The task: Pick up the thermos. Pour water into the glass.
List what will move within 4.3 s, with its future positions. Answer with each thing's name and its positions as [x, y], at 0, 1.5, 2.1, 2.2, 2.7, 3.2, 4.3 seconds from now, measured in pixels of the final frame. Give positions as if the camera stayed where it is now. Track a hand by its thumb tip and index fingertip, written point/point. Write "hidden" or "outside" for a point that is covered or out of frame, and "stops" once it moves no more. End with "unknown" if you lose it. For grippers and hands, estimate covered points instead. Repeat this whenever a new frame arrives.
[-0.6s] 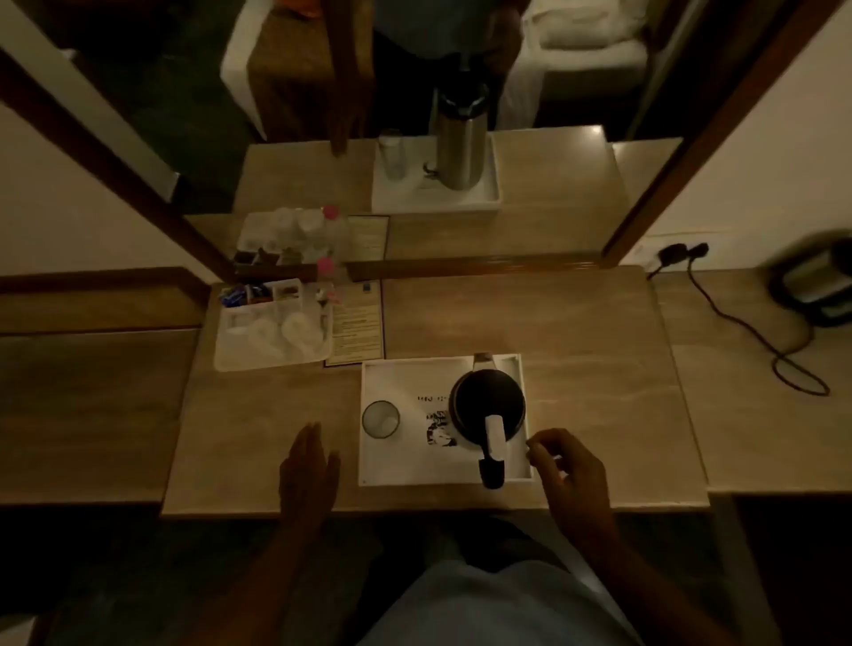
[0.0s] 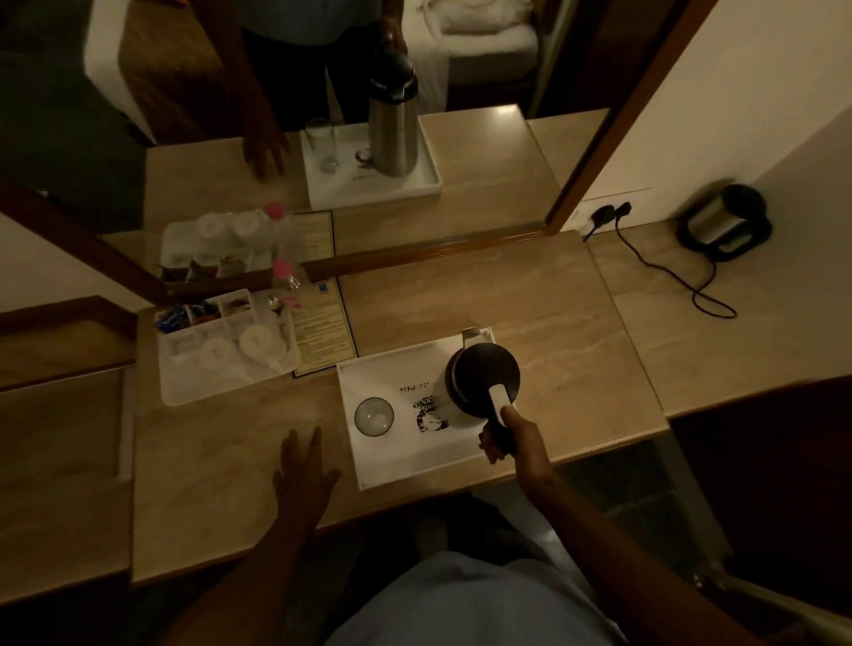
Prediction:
steel thermos with black lid: [481, 384] [421, 422] [430, 421] [431, 420] [437, 415] stops
right hand: [504, 403]/[486, 443] [440, 401]/[471, 437] [419, 394]/[449, 421] [420, 393]/[446, 422] [413, 388]/[443, 416] [410, 390]/[441, 413] [403, 387]/[435, 409]

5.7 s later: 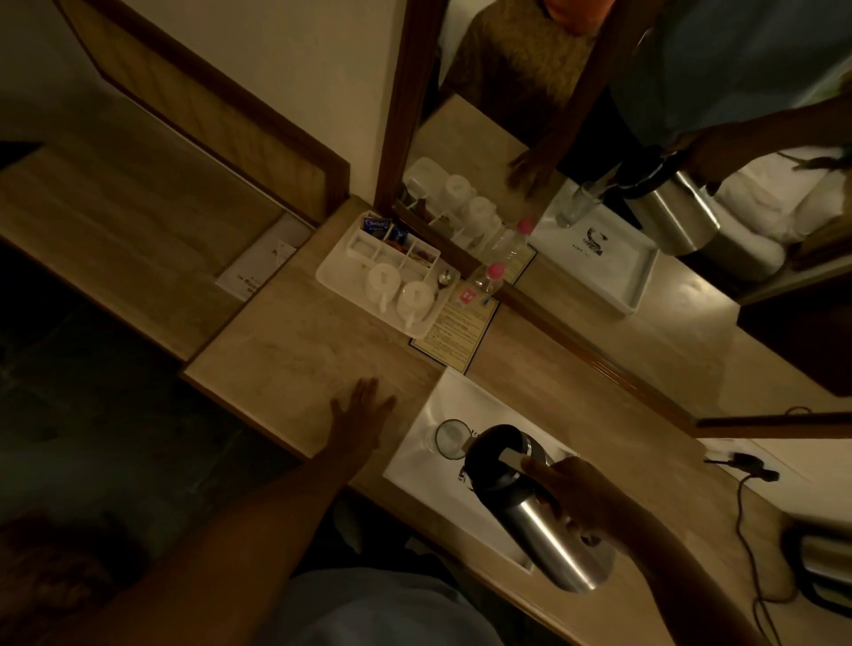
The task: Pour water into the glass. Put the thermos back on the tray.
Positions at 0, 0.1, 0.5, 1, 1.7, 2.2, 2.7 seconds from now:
steel thermos with black lid: [535, 506] [534, 505] [533, 503] [528, 503] [516, 496] [525, 489] [563, 493]
right hand: [527, 459]/[538, 503] [526, 458]/[538, 503] [524, 456]/[538, 501] [515, 449]/[528, 500] [541, 481]/[534, 527] [562, 523]/[556, 548] [554, 550]/[556, 551]

